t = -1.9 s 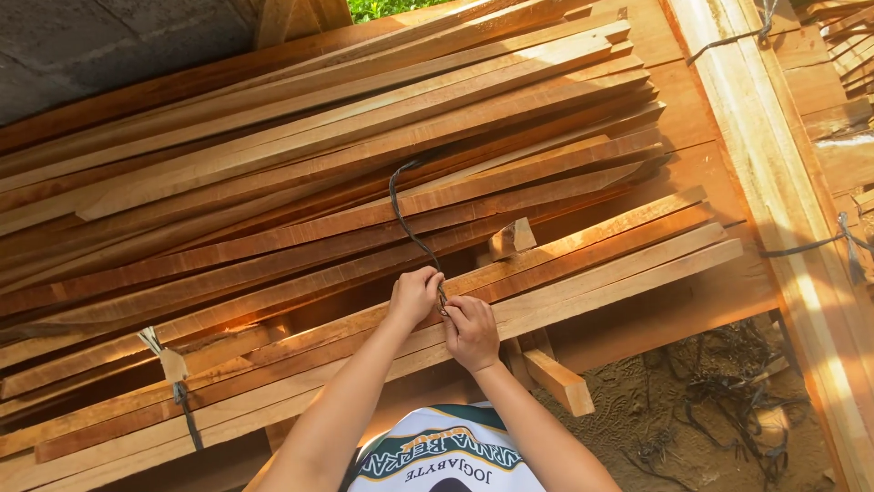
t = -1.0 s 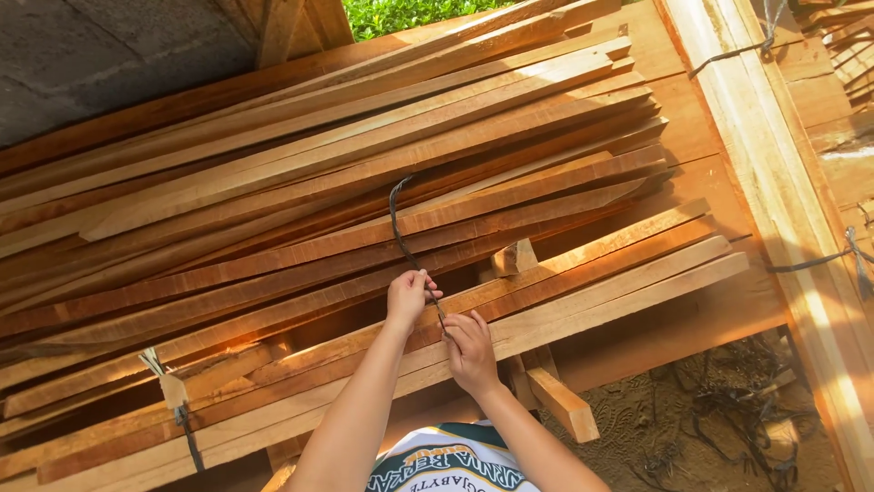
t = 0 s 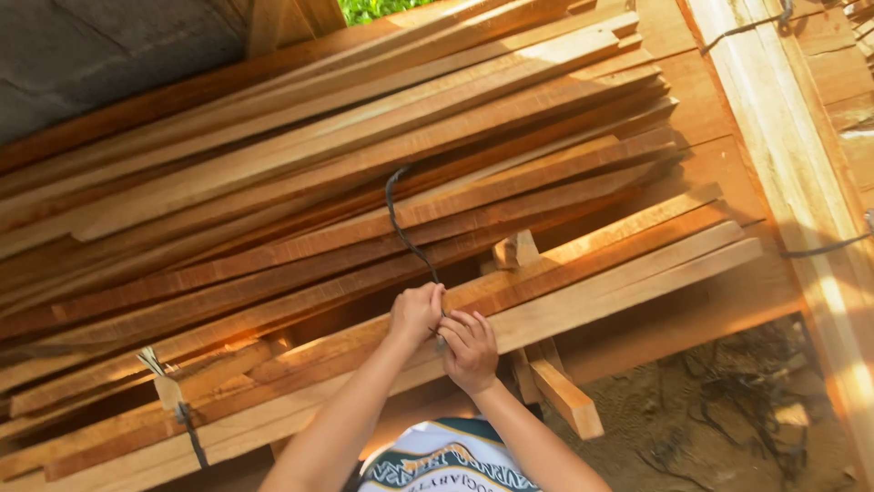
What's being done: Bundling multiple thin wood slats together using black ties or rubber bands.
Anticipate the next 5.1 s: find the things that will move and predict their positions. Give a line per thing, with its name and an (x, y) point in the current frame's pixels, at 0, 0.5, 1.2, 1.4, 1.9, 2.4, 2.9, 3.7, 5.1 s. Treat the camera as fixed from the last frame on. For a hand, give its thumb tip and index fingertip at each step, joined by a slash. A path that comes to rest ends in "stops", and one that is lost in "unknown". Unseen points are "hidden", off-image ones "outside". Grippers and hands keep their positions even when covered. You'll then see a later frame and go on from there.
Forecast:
left hand: (444, 294)/(440, 305) (440, 286)/(446, 299) (426, 266)/(437, 284) (429, 267)/(438, 286) (422, 269)/(435, 282) (408, 256)/(420, 270) (419, 270)/(439, 250) (443, 307)/(445, 300) (438, 301)/(440, 299)
right hand: (447, 341)/(440, 338) (446, 337)/(441, 334) (436, 308)/(435, 324) (439, 322)/(440, 337) (448, 298)/(441, 313) (440, 297)/(442, 301) (444, 296)/(442, 305) (443, 297)/(440, 307) (450, 302)/(447, 307)

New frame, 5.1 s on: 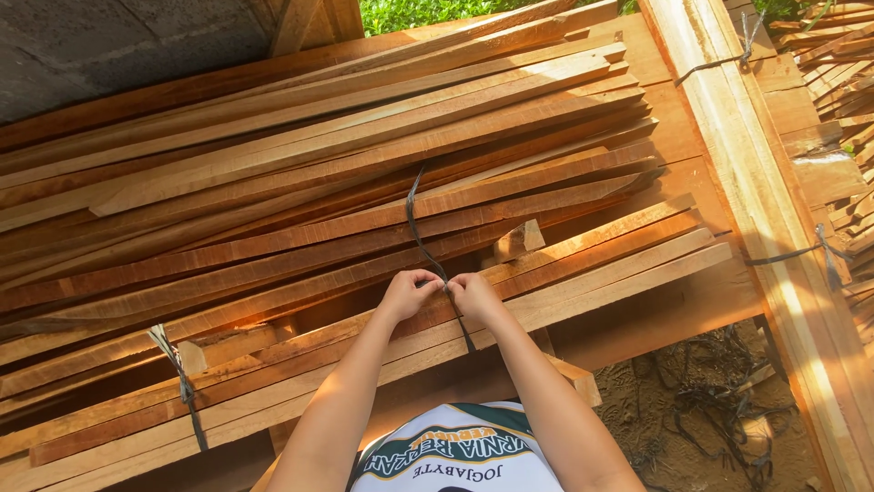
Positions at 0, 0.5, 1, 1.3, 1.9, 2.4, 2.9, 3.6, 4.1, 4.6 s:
left hand: (439, 286)/(440, 284) (438, 285)/(440, 284) (437, 285)/(439, 283) (437, 285)/(439, 283) (427, 287)/(430, 286) (426, 271)/(425, 275) (428, 270)/(427, 276) (427, 270)/(427, 273) (425, 273)/(423, 278) (405, 303)/(396, 307)
right hand: (451, 286)/(447, 291) (449, 288)/(445, 288) (432, 296)/(443, 299) (451, 290)/(450, 286) (471, 304)/(471, 307) (469, 292)/(466, 292) (469, 292)/(465, 291) (465, 317)/(463, 321) (474, 323)/(474, 313) (450, 289)/(453, 284)

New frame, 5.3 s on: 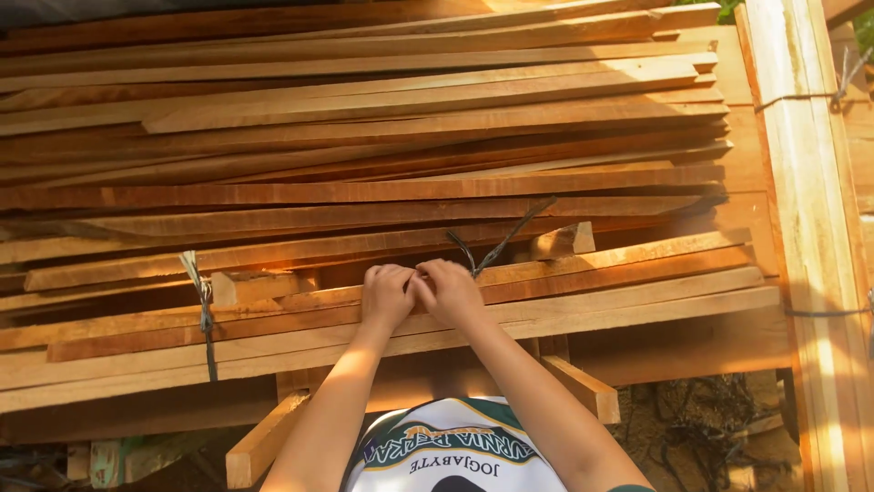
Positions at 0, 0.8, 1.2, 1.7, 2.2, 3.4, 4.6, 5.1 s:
bundle of thin wood slats: (352, 325) (358, 311) (361, 308) (358, 306) (364, 322) (355, 313) (360, 318) (368, 316)
left hand: (415, 275)/(416, 273) (415, 310)/(397, 278) (411, 303)/(392, 283) (272, 412)/(292, 400) (167, 347)/(207, 356) (311, 429)/(334, 437) (372, 334)/(388, 336) (392, 359)/(390, 357)
right hand: (419, 279)/(423, 269) (419, 283)/(424, 269) (414, 266)/(418, 253) (251, 325)/(250, 305) (194, 315)/(256, 307) (409, 299)/(413, 273) (379, 301)/(406, 284) (385, 339)/(416, 284)

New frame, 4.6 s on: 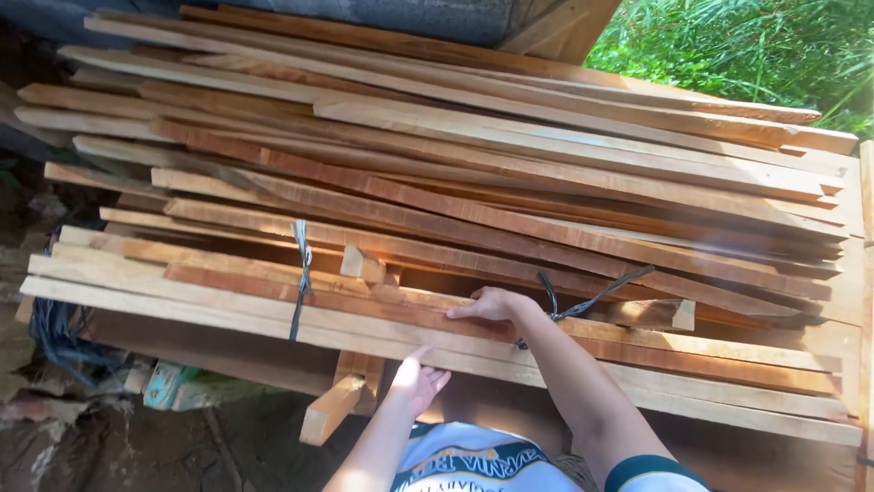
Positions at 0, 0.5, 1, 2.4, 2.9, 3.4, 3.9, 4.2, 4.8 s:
bundle of thin wood slats: (417, 328) (423, 330) (425, 352) (435, 369) (433, 376) (435, 364) (431, 372) (411, 368) (403, 366)
left hand: (429, 347)/(438, 354) (432, 377)/(431, 374) (437, 392)/(431, 374) (443, 345)/(428, 351) (459, 386)/(439, 348) (437, 393)/(439, 342) (453, 400)/(448, 346) (354, 367)/(344, 344) (216, 345)/(272, 322)
right hand: (450, 317)/(471, 309) (448, 354)/(485, 312) (471, 385)/(481, 336) (488, 361)/(505, 371) (470, 364)/(511, 369) (474, 403)/(488, 356) (464, 389)/(477, 356) (368, 346)/(378, 329) (262, 301)/(297, 302)

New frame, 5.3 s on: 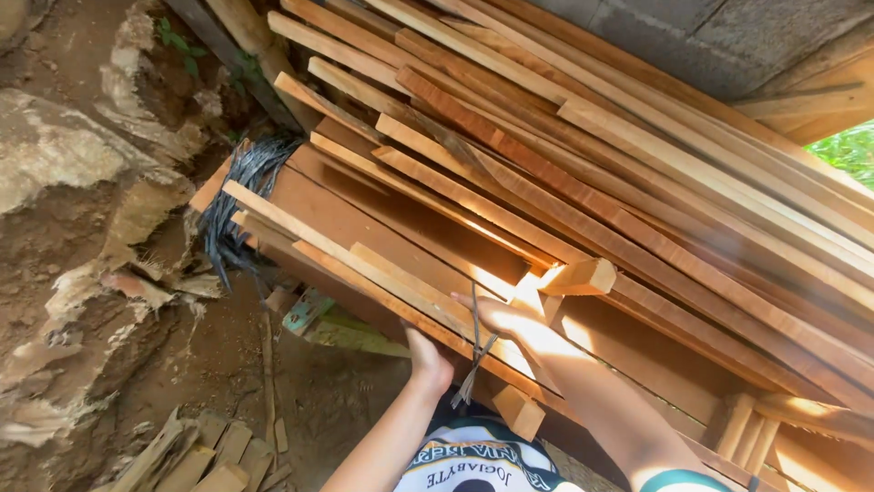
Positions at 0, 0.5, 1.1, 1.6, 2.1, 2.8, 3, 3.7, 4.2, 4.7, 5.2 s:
bundle of thin wood slats: (574, 396) (581, 402) (567, 403) (604, 407) (596, 435) (572, 412) (568, 414) (575, 405) (592, 381) (584, 373) (577, 373)
left hand: (384, 315)/(414, 308) (430, 301)/(437, 318) (504, 430)/(496, 427) (636, 413)/(620, 416) (680, 449)/(656, 459) (601, 445)/(595, 445) (599, 439)/(599, 446) (601, 433)/(596, 448) (595, 409)/(595, 420) (586, 403)/(581, 407) (647, 406)/(638, 401)
right hand: (446, 292)/(458, 304) (432, 316)/(457, 331) (596, 355)/(593, 362) (666, 416)/(648, 421) (700, 462)/(683, 473) (638, 408)/(637, 424) (618, 400)/(620, 412) (618, 391)/(602, 406) (636, 371)/(660, 388) (634, 377)/(657, 385) (673, 462)/(643, 468)

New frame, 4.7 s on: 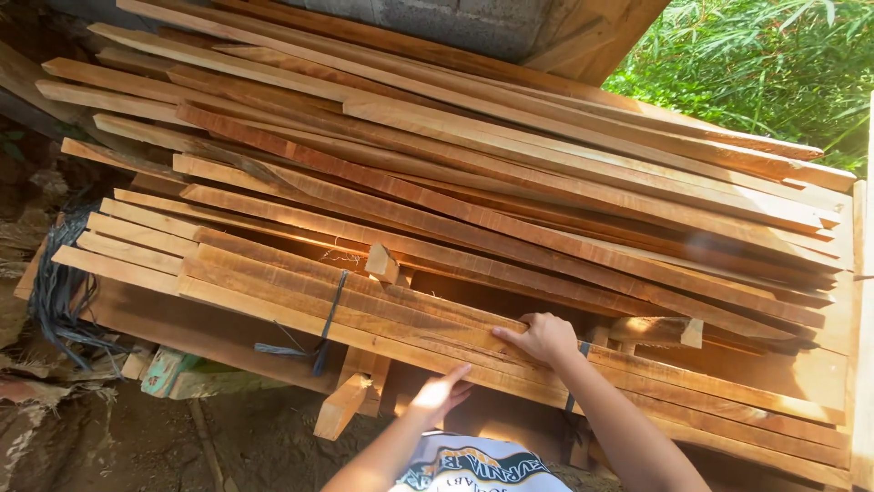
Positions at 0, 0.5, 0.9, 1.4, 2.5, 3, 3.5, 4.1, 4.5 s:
bundle of thin wood slats: (453, 342) (438, 345) (439, 343) (441, 347) (436, 341) (440, 335) (450, 333) (438, 339) (440, 335)
left hand: (466, 368)/(472, 373) (508, 355)/(505, 352) (530, 345)/(489, 328) (554, 350)/(537, 325) (462, 389)/(484, 333) (472, 386)/(490, 337) (306, 331)/(291, 310) (255, 293)/(259, 313) (257, 292)/(267, 307)
right hand: (494, 332)/(527, 332) (545, 398)/(523, 412) (588, 389)/(551, 377) (602, 369)/(559, 368) (489, 392)/(497, 343) (482, 391)/(500, 341) (339, 320)/(346, 293) (286, 284)/(317, 284) (272, 275)/(315, 280)

